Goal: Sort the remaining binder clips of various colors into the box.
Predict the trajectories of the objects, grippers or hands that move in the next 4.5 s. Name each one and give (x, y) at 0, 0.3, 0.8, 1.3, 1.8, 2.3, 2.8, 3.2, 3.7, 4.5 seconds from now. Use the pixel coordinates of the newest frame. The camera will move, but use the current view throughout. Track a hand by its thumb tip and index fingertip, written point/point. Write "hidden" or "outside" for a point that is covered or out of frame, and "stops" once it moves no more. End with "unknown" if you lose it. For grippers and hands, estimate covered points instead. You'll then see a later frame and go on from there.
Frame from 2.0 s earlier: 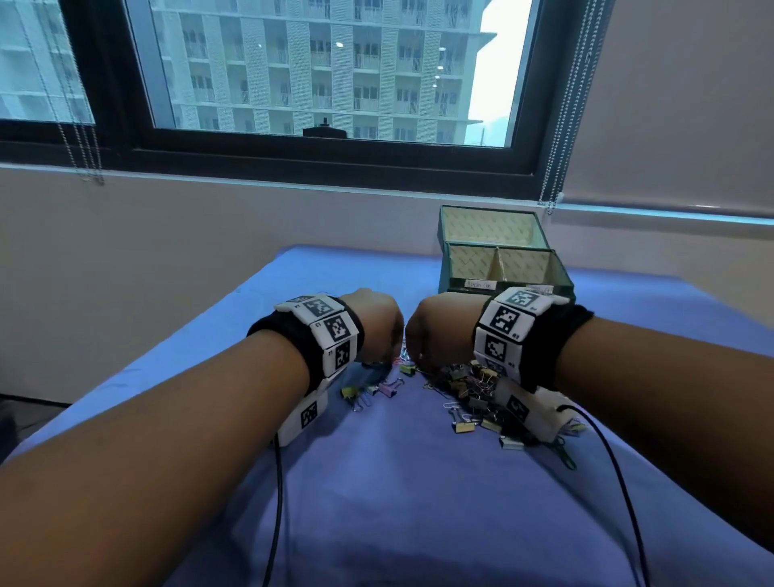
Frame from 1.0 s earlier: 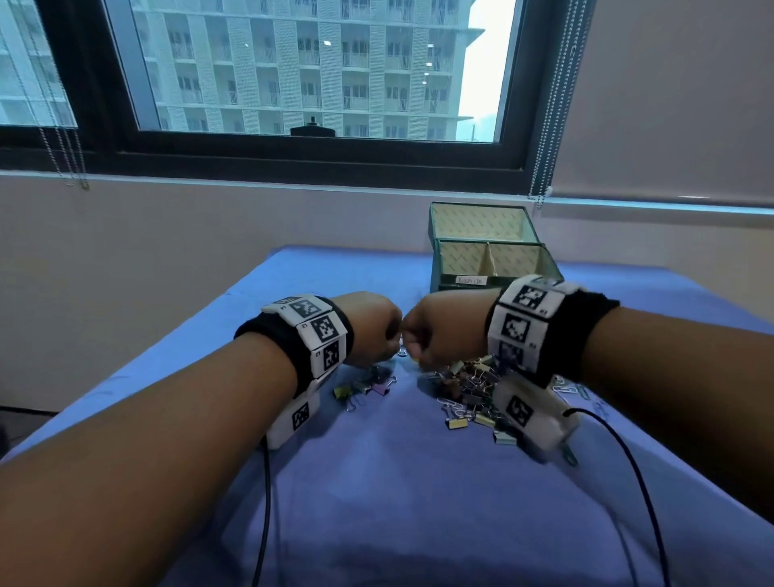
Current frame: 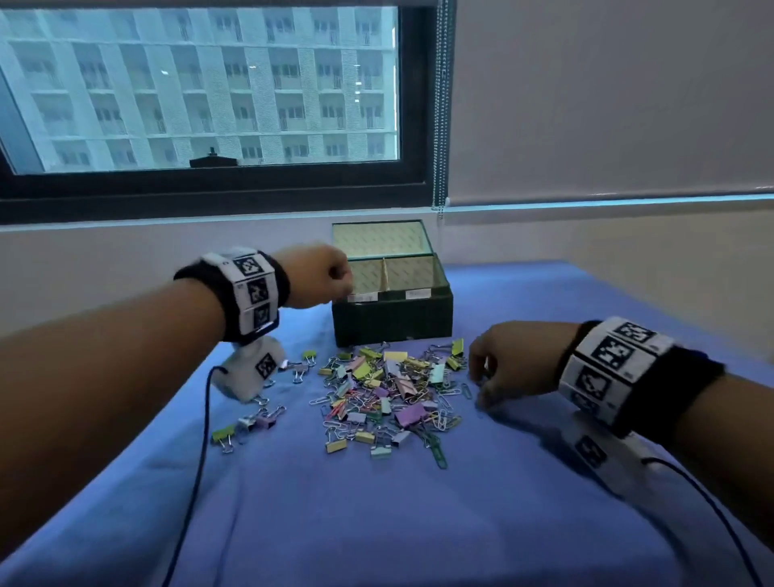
left hand: (349, 284)/(339, 291) (402, 262)/(405, 250) (334, 436)/(329, 409) (331, 402)/(331, 398) (315, 366)/(344, 363) (329, 402)/(337, 396) (325, 378)/(320, 385) (333, 354)/(330, 367) (365, 288)/(359, 301) (446, 385)/(424, 370)
right hand: (476, 407)/(478, 385) (469, 381)/(463, 381) (473, 374)/(464, 373) (453, 401)/(454, 386) (467, 353)/(464, 365) (455, 396)/(458, 394) (443, 341)/(452, 346) (409, 262)/(388, 260) (481, 358)/(461, 366) (480, 358)/(467, 355)

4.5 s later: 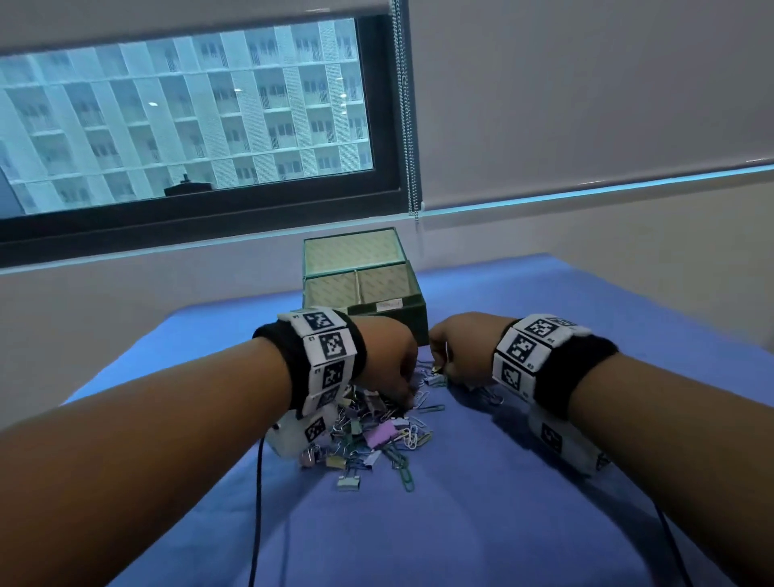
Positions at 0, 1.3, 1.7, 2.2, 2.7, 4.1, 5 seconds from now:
white paper clip: hidden (415, 397) (422, 384) (381, 281) hidden hidden hidden
left hand: (419, 398)/(398, 384) (356, 294)/(360, 288) (355, 277)/(362, 267) (259, 424)/(275, 404) (295, 445)/(312, 423) (281, 394)/(317, 412) (311, 396)/(304, 397)
right hand: (454, 367)/(441, 364) (416, 414)/(413, 394) (425, 383)/(428, 383) (379, 274)/(379, 276) (401, 359)/(395, 363) (389, 354)/(393, 367) (375, 346)/(385, 347)

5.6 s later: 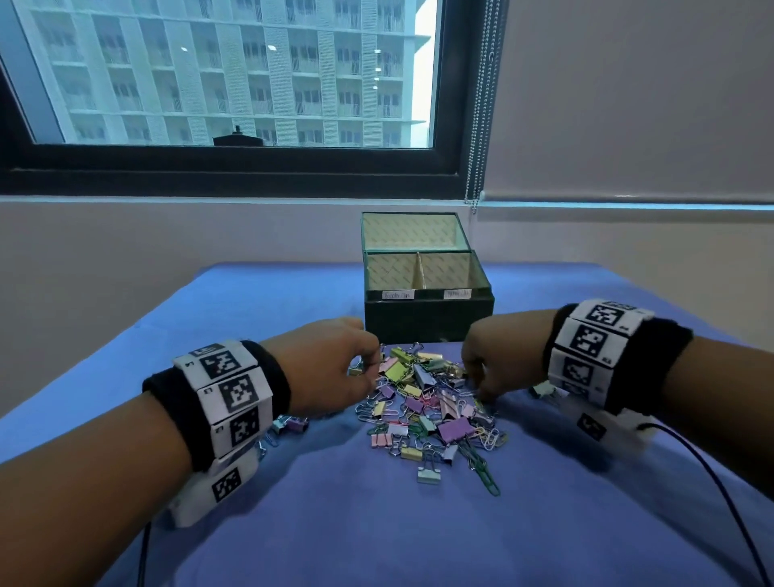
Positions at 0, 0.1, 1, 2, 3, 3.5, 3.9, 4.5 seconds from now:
pink binder clip: (381, 439) (381, 439) (381, 439) hidden (359, 430) hidden hidden hidden
left hand: (379, 372)/(373, 376) (379, 371)/(372, 377) (397, 316)/(392, 325) (483, 400)/(496, 405) (376, 406)/(372, 407) (381, 430)/(378, 415) (385, 385)/(379, 389) (390, 369)/(386, 373)
right hand: (474, 396)/(479, 387) (482, 380)/(487, 381) (506, 343)/(492, 348) (521, 364)/(515, 360) (478, 399)/(500, 385) (475, 405)/(490, 401) (470, 296)/(485, 306) (469, 278)/(443, 284)

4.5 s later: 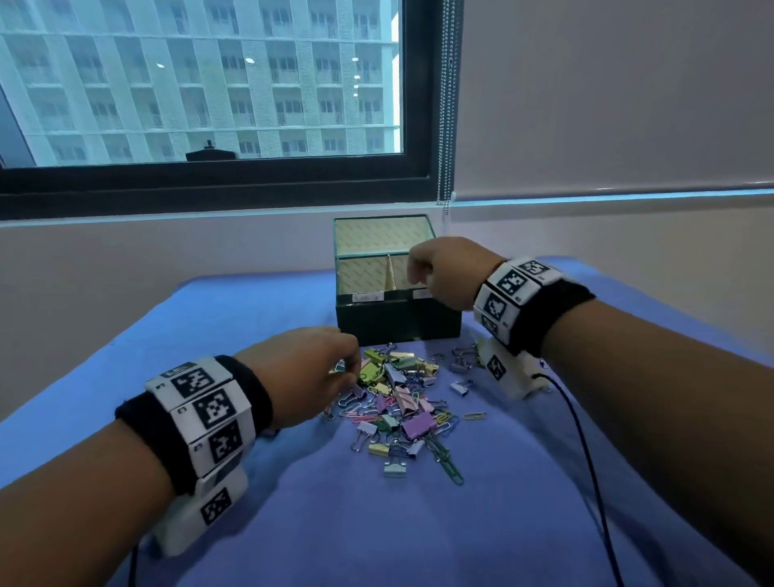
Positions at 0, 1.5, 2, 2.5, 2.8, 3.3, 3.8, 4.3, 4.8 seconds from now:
left hand: (359, 369)/(355, 373) (362, 432)/(367, 408) (347, 372)/(339, 374) (353, 421)/(350, 414) (357, 425)/(367, 412) (364, 432)/(376, 419) (356, 387)/(372, 381) (369, 425)/(379, 421) (365, 429)/(371, 425)
right hand: (434, 277)/(410, 284) (460, 379)/(462, 380) (447, 399)/(456, 404) (452, 359)/(464, 364) (460, 380)/(466, 398) (446, 430)/(441, 417) (456, 388)/(468, 384) (421, 262)/(426, 266) (422, 275)/(398, 281)

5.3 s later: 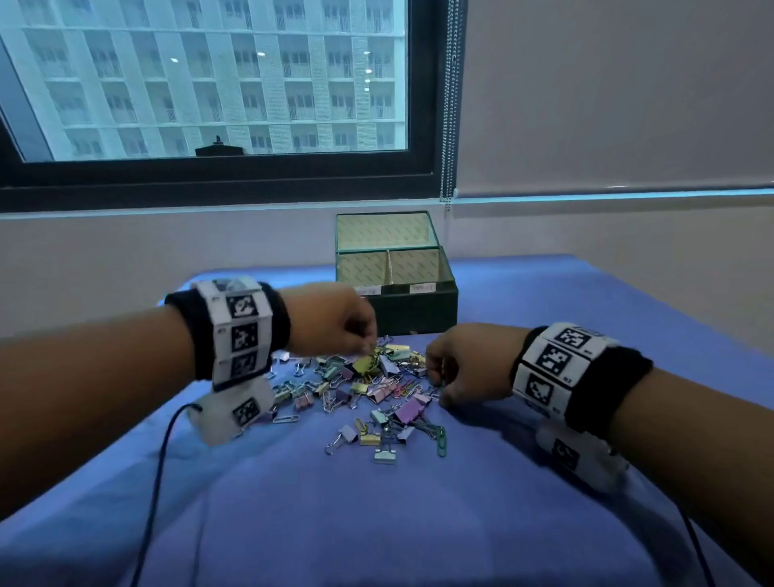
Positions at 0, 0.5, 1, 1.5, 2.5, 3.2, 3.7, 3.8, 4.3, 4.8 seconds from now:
white paper clip: hidden hidden hidden hidden (321, 417) (319, 416) (319, 416) (319, 416) (318, 417) (305, 337)
left hand: (372, 346)/(369, 351) (409, 264)/(425, 258) (308, 415)/(305, 405) (306, 373)/(320, 379) (316, 416)/(318, 410) (292, 406)/(310, 411) (312, 396)/(309, 400) (315, 399)/(314, 401) (313, 412)/(305, 406) (330, 352)/(321, 355)
right hand: (438, 398)/(437, 388) (457, 384)/(446, 387) (428, 397)/(431, 386) (435, 363)/(432, 361) (419, 404)/(417, 396) (441, 338)/(426, 325) (427, 400)/(423, 397) (426, 395)/(428, 397) (411, 262)/(407, 254) (470, 372)/(436, 369)

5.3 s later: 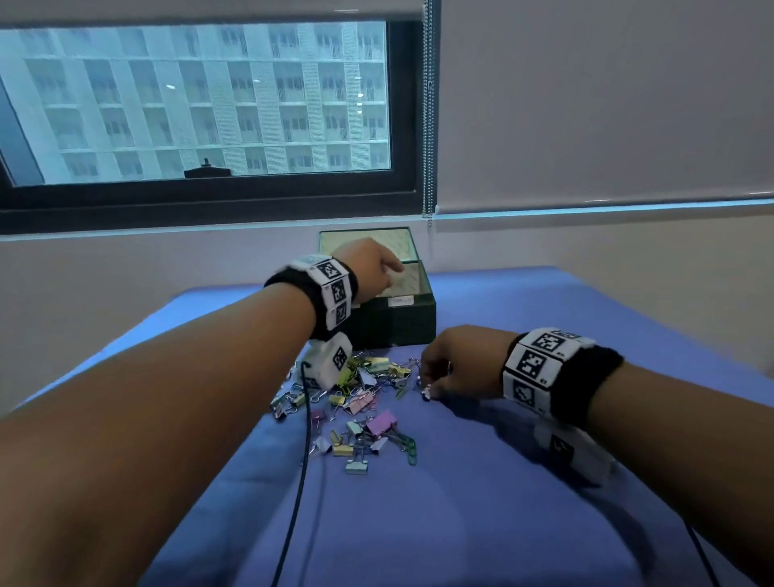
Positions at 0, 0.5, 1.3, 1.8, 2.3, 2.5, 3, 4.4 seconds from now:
left hand: (391, 277)/(402, 271) (306, 439)/(330, 431) (345, 442)/(347, 430) (340, 395)/(333, 399) (380, 272)/(369, 280) (337, 305)/(330, 309) (292, 373)/(309, 358) (295, 378)/(313, 381)
right hand: (427, 392)/(430, 388) (437, 370)/(426, 375) (424, 367)/(453, 381) (404, 397)/(387, 380) (413, 403)/(413, 393) (421, 391)/(421, 394) (391, 264)/(393, 270) (331, 344)/(317, 351)

